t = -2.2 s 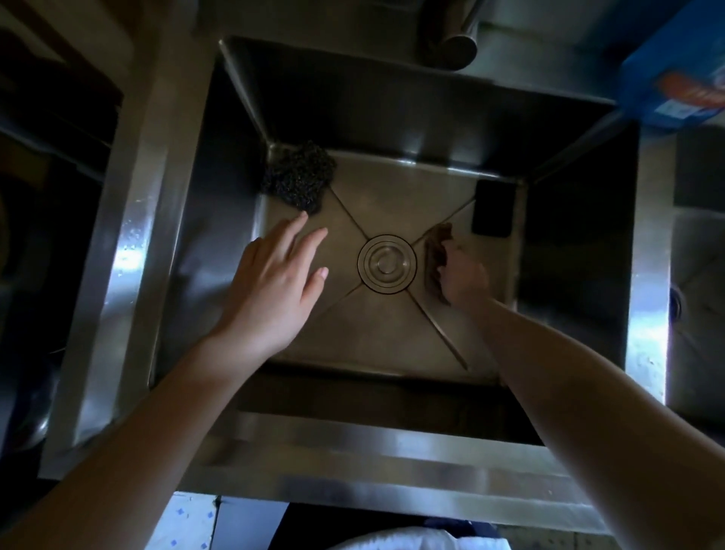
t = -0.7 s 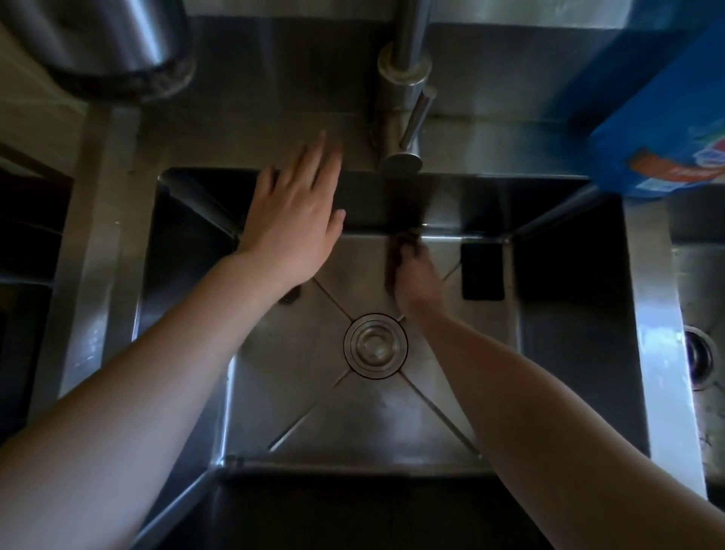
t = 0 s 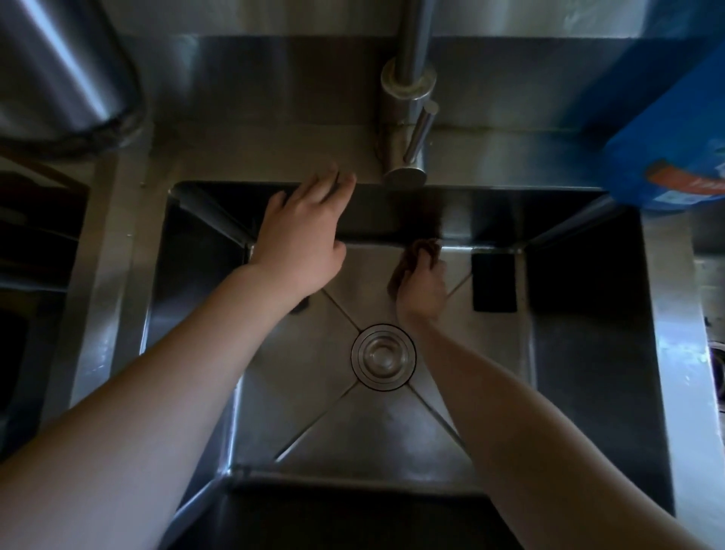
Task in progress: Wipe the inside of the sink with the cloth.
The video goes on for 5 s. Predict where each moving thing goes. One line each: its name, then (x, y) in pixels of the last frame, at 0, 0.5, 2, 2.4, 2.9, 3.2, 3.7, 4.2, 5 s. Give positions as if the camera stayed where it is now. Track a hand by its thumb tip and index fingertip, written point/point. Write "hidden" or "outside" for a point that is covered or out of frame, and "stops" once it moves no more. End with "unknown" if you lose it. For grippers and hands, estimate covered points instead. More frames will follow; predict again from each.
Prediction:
brown cloth: (412, 263) (404, 280) (407, 250) (355, 276) (419, 289) (445, 248) (336, 243) (448, 240) (393, 276)
left hand: (337, 235)/(351, 168) (335, 235)/(349, 165) (274, 223)/(295, 162) (239, 261)/(259, 203) (255, 268)/(270, 210) (294, 231)/(308, 165) (274, 228)/(312, 161) (277, 230)/(313, 162) (283, 234)/(313, 163)
right hand: (411, 271)/(423, 248) (408, 296)/(411, 268) (424, 249)/(429, 234) (346, 296)/(343, 272) (428, 290)/(435, 273) (463, 255)/(467, 234) (347, 237)/(353, 232) (457, 238)/(471, 226) (410, 282)/(408, 267)

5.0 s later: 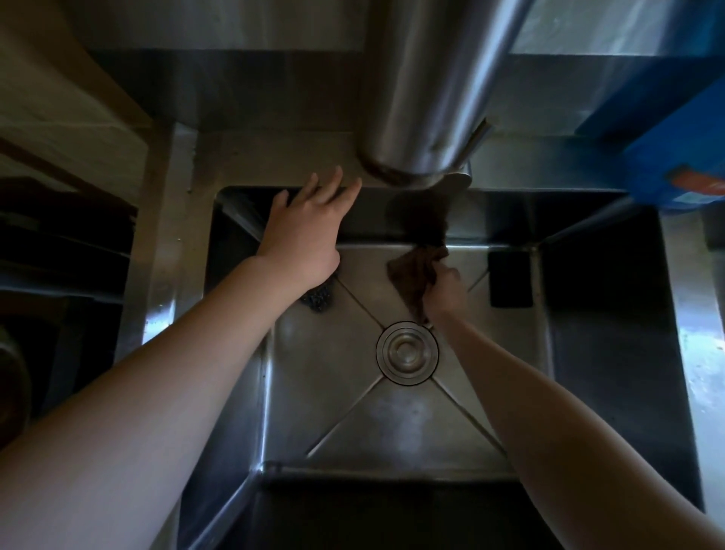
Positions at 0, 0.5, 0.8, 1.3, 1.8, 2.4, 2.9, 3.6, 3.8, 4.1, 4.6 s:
brown cloth: (415, 276) (430, 291) (420, 273) (341, 394) (293, 356) (328, 422) (406, 425) (488, 395) (497, 381) (495, 374) (499, 447)
left hand: (325, 236)/(356, 168) (322, 236)/(356, 169) (323, 236)/(356, 168) (295, 254)/(317, 193) (213, 370)/(216, 308) (223, 501)/(222, 440) outside/(322, 508) outside/(392, 528) outside/(388, 521) outside/(380, 525) outside
right hand: (431, 281)/(428, 266) (452, 306)/(445, 276) (412, 290)/(425, 262) (352, 409)/(329, 390) (303, 369)/(284, 353) (344, 445)/(318, 437) (424, 440)/(390, 432) (500, 403)/(479, 386) (507, 386)/(493, 363) (508, 391)/(495, 361) (505, 451)/(487, 444)

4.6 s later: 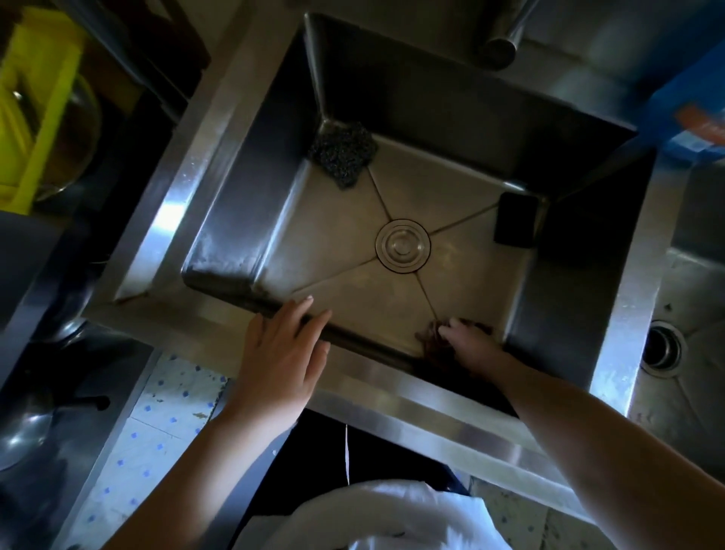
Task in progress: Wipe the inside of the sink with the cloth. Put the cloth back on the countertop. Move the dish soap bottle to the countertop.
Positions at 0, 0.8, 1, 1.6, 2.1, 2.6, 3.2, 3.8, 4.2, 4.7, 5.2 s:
brown cloth: (450, 344) (357, 279) (326, 250) outside hidden hidden hidden hidden hidden hidden hidden
left hand: (325, 339)/(323, 318) (234, 302)/(231, 270) (180, 276)/(175, 243) outside unknown
right hand: (454, 344)/(441, 337) (381, 285)/(364, 266) (351, 258)/(333, 235) (29, 52)/outside unknown

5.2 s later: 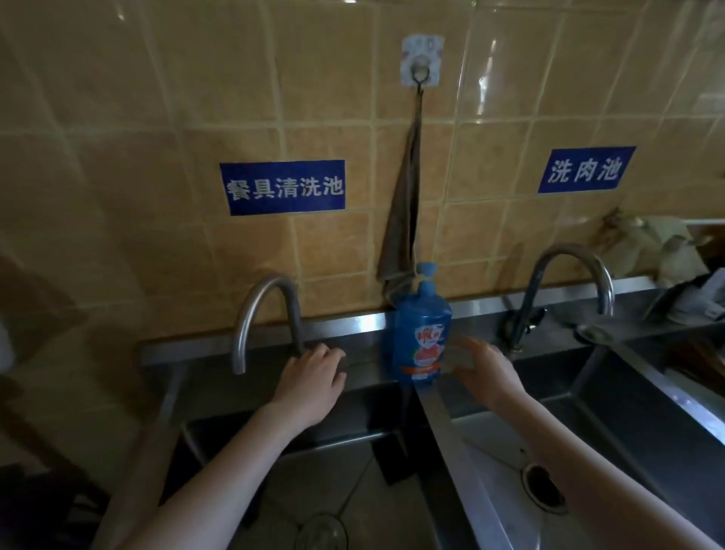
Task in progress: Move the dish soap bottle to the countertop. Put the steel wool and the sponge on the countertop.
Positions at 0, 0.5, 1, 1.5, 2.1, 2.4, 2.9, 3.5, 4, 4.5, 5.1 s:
blue dish soap pump bottle: (421, 336) (421, 336) (424, 331) (428, 341) (387, 328) (282, 350) outside hidden hidden hidden hidden
left hand: (346, 367)/(346, 348) (390, 349)/(378, 333) (411, 341)/(400, 314) (410, 357)/(402, 325) (362, 346)/(343, 299) (248, 370)/(219, 316) outside unknown
right hand: (455, 370)/(450, 342) (452, 365)/(458, 337) (432, 363)/(434, 318) (430, 367)/(434, 332) (396, 367)/(400, 307) (306, 394)/(306, 304) outside unknown

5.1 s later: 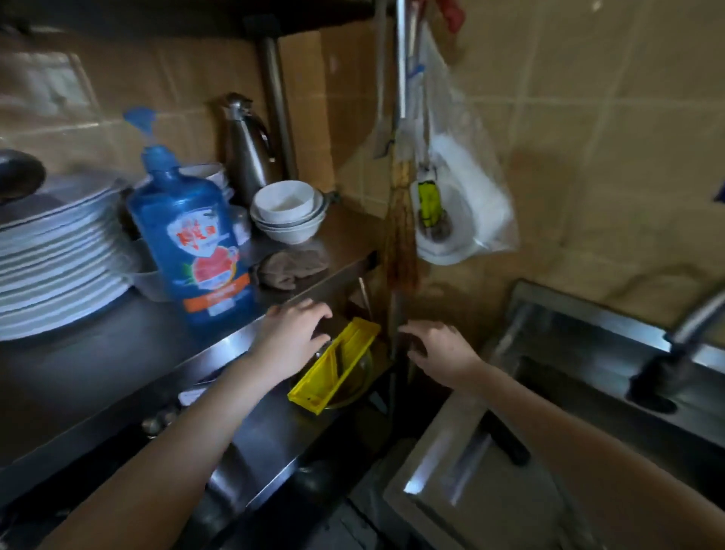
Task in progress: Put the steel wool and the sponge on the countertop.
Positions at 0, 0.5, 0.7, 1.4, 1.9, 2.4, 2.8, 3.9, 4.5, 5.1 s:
steel wool scrubber: (505, 440) (505, 440) (505, 440) (505, 440) (515, 443) (544, 460) (571, 469) (537, 425) (419, 358) (203, 352)
dark rectangular sponge: outside outside outside outside outside outside outside (654, 472) (529, 388) (328, 337)
left hand: (331, 330)/(332, 310) (486, 401)/(491, 390) (518, 425)/(523, 416) (543, 449)/(547, 430) (537, 460)/(536, 431) (566, 463)/(573, 444) (596, 475)/(605, 455) (559, 435)/(567, 410) (432, 372)/(437, 338) (208, 374)/(203, 332)
right hand: (411, 347)/(398, 324) (564, 467)/(552, 436) (615, 517)/(598, 478) (633, 518)/(623, 491) (635, 537)/(624, 517) (676, 548)/(666, 529) outside (652, 489)/(663, 457) (525, 406)/(522, 380) (326, 356)/(325, 328)

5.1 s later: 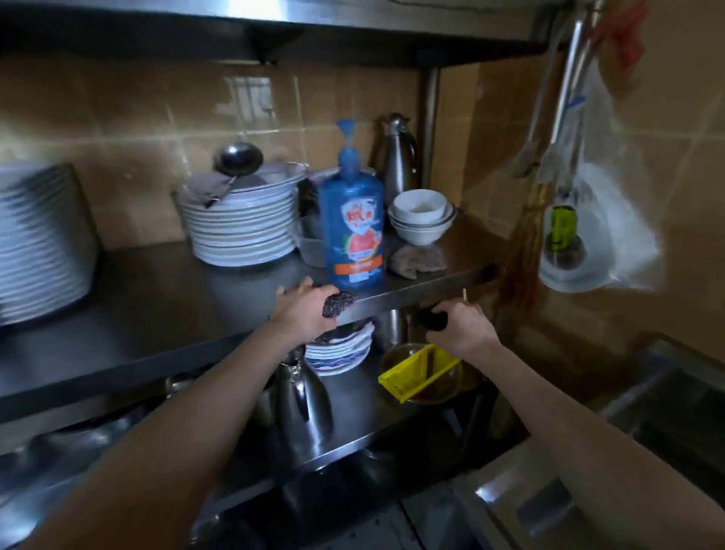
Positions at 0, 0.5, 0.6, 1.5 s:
steel wool scrubber: (328, 308) (217, 310) (211, 309) (233, 303)
dark rectangular sponge: (433, 320) (308, 302) (296, 298) (286, 286)
left hand: (336, 320)/(338, 289) (225, 322)/(224, 290) (219, 322)/(219, 291) (246, 299)/(230, 292)
right hand: (429, 334)/(431, 313) (311, 316)/(310, 302) (295, 312)/(296, 298) (279, 294)/(296, 285)

